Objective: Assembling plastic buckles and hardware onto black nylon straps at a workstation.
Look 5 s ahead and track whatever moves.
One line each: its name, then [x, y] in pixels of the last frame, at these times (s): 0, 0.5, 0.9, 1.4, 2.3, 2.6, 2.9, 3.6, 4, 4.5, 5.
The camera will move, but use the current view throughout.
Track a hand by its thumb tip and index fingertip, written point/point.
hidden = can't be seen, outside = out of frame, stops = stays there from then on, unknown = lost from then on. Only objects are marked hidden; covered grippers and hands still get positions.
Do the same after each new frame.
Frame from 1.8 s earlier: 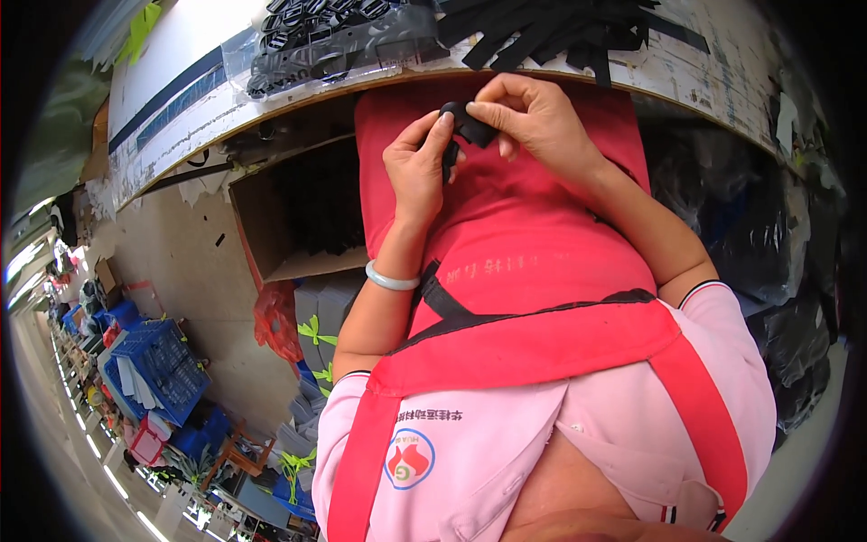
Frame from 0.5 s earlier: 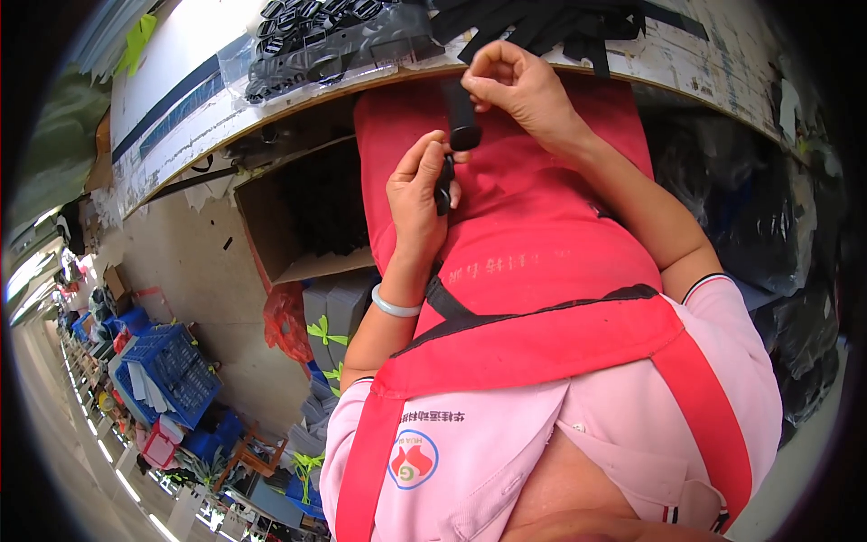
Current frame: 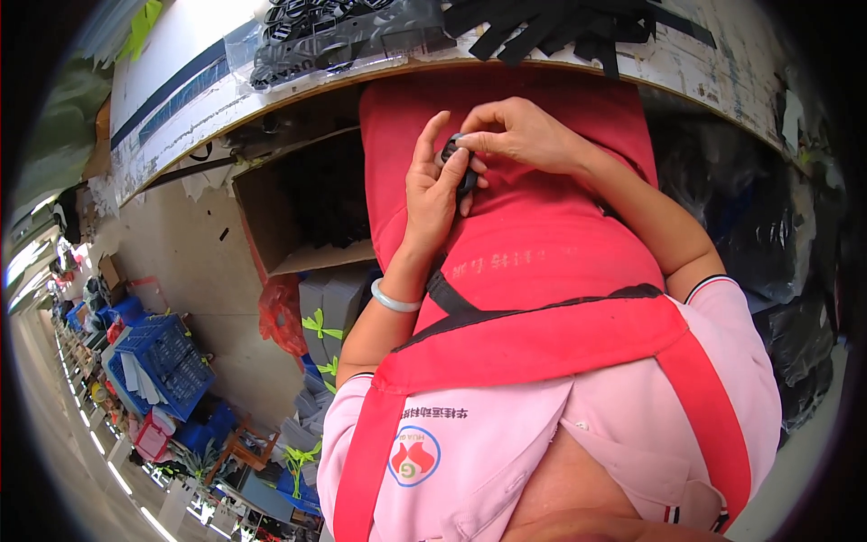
handful of black plastic buckles: [466, 179] [449, 178] [443, 170] [434, 150] [450, 160] [453, 158] [431, 148] [452, 173] [462, 186] [444, 189] [448, 176]
black plastic buckle: [452, 146] [460, 137] [452, 121] [462, 121] [462, 115] [458, 113] [466, 116] [472, 124] [370, 179] hidden hidden
black nylon strap: hidden hidden [493, 42] [520, 161] [504, 147] [486, 135] [479, 131] [481, 146] [380, 174] hidden hidden
black plastic buckle: hidden hidden hidden hidden hidden hidden hidden hidden hidden [468, 135] [440, 133]
left hand: [457, 150]/[451, 119] [457, 145]/[465, 139] [441, 124]/[456, 127] [462, 134]/[463, 134] [453, 121]/[465, 118] [456, 121]/[459, 116] [463, 129]/[461, 115] [479, 161]/[481, 151] [469, 163]/[463, 129] [444, 145]/[456, 127] [424, 128]/[453, 132]
right hand: [465, 139]/[465, 135] [488, 122]/[491, 124] [507, 74]/[497, 60] [481, 125]/[488, 133] [481, 116]/[477, 107] [487, 119]/[497, 126] [481, 111]/[479, 112] [482, 120]/[483, 111] [424, 118]/[413, 99] [487, 141]/[483, 130] [533, 62]/[532, 42]

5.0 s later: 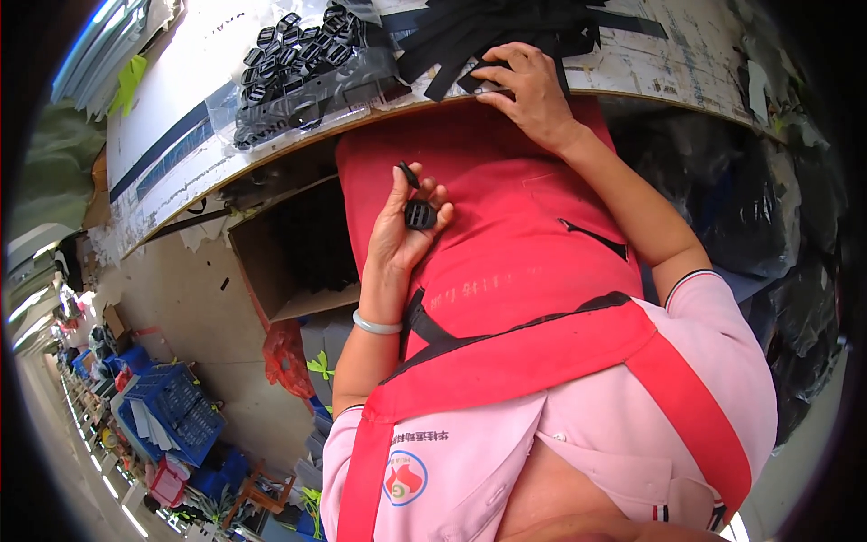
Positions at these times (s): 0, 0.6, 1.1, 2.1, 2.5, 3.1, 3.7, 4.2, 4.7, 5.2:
handful of black plastic buckles: [420, 214] [410, 195] [414, 197] [419, 202] [423, 195] [405, 183] hidden hidden hidden hidden
black plastic buckle: [408, 175] [435, 162] [434, 168] [425, 157] [428, 157] [432, 156] [429, 169] [434, 176] [443, 184] [432, 179]
black nylon strap: [478, 76] [488, 204] [493, 196] [473, 193] [437, 159] [450, 178] [443, 194] [444, 203] [449, 211] [441, 204]
left hand: [392, 173]/[419, 172] [433, 176]/[440, 176] [432, 178]/[428, 169] [413, 165]/[425, 158] [421, 160]/[430, 153] [425, 163]/[426, 151] [429, 175]/[428, 163] [427, 179]/[427, 167] [435, 189]/[440, 177] [426, 186]/[426, 174]
right hand: [485, 94]/[481, 74] [450, 167]/[452, 170] [447, 165]/[456, 176] [440, 162]/[431, 161] [442, 155]/[434, 149] [441, 159]/[454, 169] [451, 159]/[460, 171] [448, 194]/[457, 198] [451, 176]/[452, 184] [448, 191]/[462, 203]

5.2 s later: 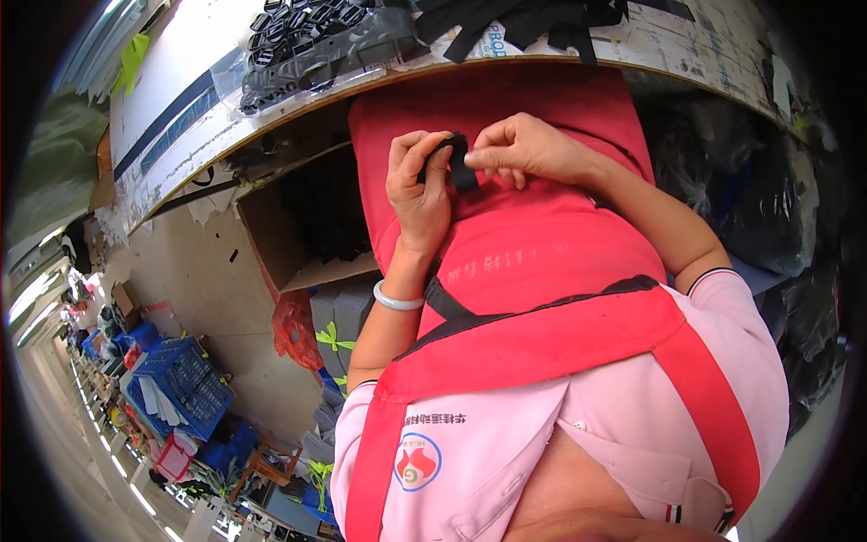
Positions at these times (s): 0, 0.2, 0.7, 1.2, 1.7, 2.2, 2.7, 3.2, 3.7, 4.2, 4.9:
handful of black plastic buckles: hidden hidden hidden [443, 179] [436, 169] [452, 166] [441, 162] [442, 138] hidden hidden hidden
black plastic buckle: hidden hidden hidden hidden [460, 154] [462, 126] [451, 115] [487, 112] hidden hidden [425, 84]
black nylon strap: hidden hidden hidden hidden [470, 39] [464, 47] [457, 93] [447, 39] [554, 12] [746, 33] hidden
left hand: [446, 150]/[447, 137] [450, 153]/[451, 141] [460, 158]/[464, 146] [436, 151]/[444, 133] [458, 153]/[460, 129] [455, 130]/[464, 128] [441, 123]/[454, 122] [475, 113]/[480, 97] [512, 77]/[510, 64] [474, 61]/[467, 53] [423, 95]/[432, 99]
right hand: [470, 156]/[484, 170] [470, 155]/[482, 167] [471, 128]/[473, 136] [420, 139]/[406, 122] [471, 133]/[472, 150] [480, 65]/[472, 45] [471, 95]/[460, 85] [459, 48]/[445, 31] outside unknown

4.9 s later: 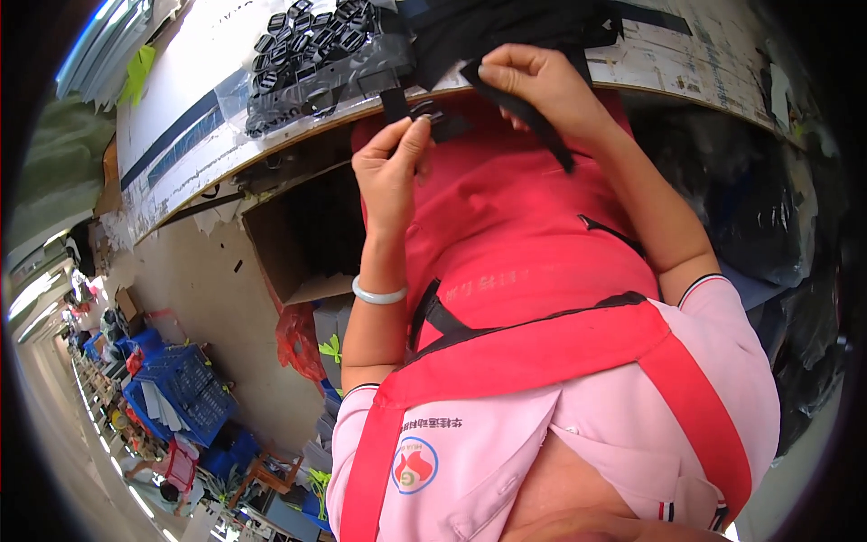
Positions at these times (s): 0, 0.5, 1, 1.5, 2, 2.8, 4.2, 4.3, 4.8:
handful of black plastic buckles: hidden [422, 163] [428, 171] [438, 173] [439, 184] [421, 175] hidden hidden hidden
black plastic buckle: [424, 112] [451, 123] [452, 131] [453, 134] [449, 138] [456, 139] [323, 216] hidden hidden
black nylon strap: [528, 115] [513, 163] [499, 155] [495, 158] [469, 158] [465, 154] [330, 192] hidden hidden
black nylon strap: [394, 103] [394, 103] [394, 103] [394, 103] [394, 103] [394, 103] [394, 103] [394, 103] [458, 160]
black plastic buckle: hidden hidden hidden hidden hidden hidden [446, 189] [450, 198] [432, 167]
left hand: [422, 123]/[430, 127] [450, 139]/[441, 129] [452, 147]/[447, 140] [456, 151]/[450, 142] [439, 142]/[452, 138] [450, 157]/[444, 142] [447, 172]/[457, 158] [452, 177]/[463, 165] [445, 167]/[442, 145]
right hand: [484, 79]/[478, 83] [473, 122]/[474, 135] [470, 120]/[464, 103] [466, 121]/[457, 116] [465, 139]/[453, 131] [467, 134]/[467, 140] [401, 139]/[385, 110] [426, 141]/[422, 125] [469, 154]/[469, 157]

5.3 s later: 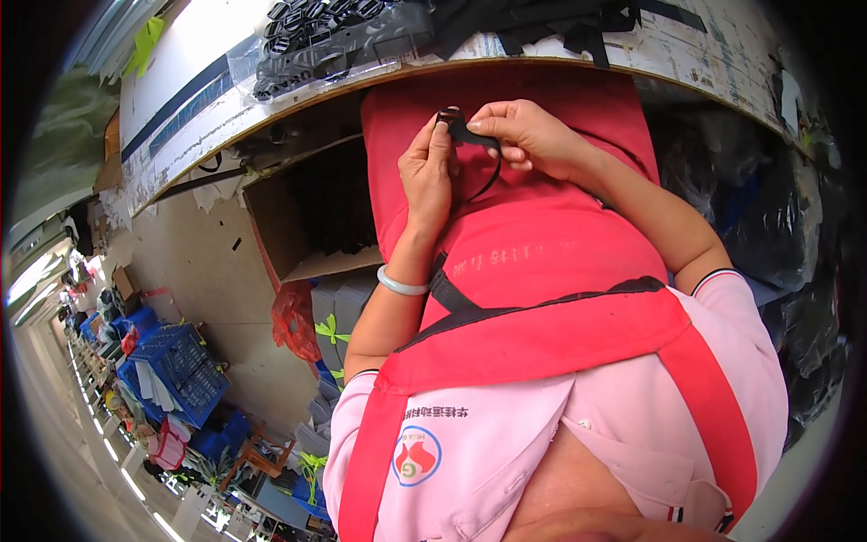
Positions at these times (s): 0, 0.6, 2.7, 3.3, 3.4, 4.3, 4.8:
black plastic buckle: [448, 117] [453, 119] [470, 123] hidden hidden hidden hidden
left hand: [442, 126]/[454, 114] [458, 133]/[454, 115] [471, 150]/[471, 134] [324, 115]/[311, 94] [322, 48]/[303, 32] outside/[297, 1] outside
right hand: [474, 124]/[474, 134] [479, 110]/[475, 120] [477, 111]/[476, 105] [456, 160]/[451, 161] [457, 156]/[453, 158] [468, 141]/[464, 142] [468, 140]/[466, 143]

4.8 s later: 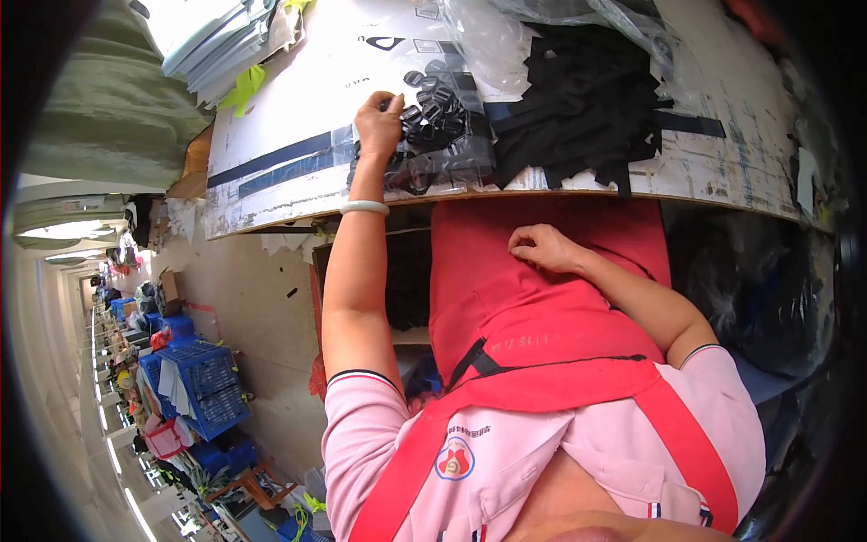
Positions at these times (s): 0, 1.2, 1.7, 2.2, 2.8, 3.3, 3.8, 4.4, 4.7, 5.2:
handful of black plastic buckles: [389, 107] [497, 251] [487, 243] [495, 229] [491, 229] [475, 231] [493, 242] stops
black plastic buckle: hidden [524, 252] [516, 234] [524, 211] [525, 222] [511, 216] stops
black nylon strap: hidden hidden hidden [535, 175] [487, 205] stops
black nylon strap: hidden hidden hidden hidden [556, 175] [569, 246] [556, 260] [550, 254] [551, 251] [546, 246]
left hand: [405, 94]/[400, 99] [523, 250]/[528, 238] [509, 235]/[513, 237] [522, 219]/[525, 214] [518, 220]/[528, 224] [505, 217]/[505, 214] [519, 233]/[518, 227] [513, 229]/[508, 220] stops
right hand: [516, 251]/[514, 253] [531, 245]/[529, 258] [583, 145]/[582, 135] [562, 159]/[564, 151] [556, 178]/[557, 173] [548, 214]/[544, 220] [535, 229]/[535, 237] [534, 223]/[535, 235] [537, 220]/[536, 232] [537, 217]/[529, 210]

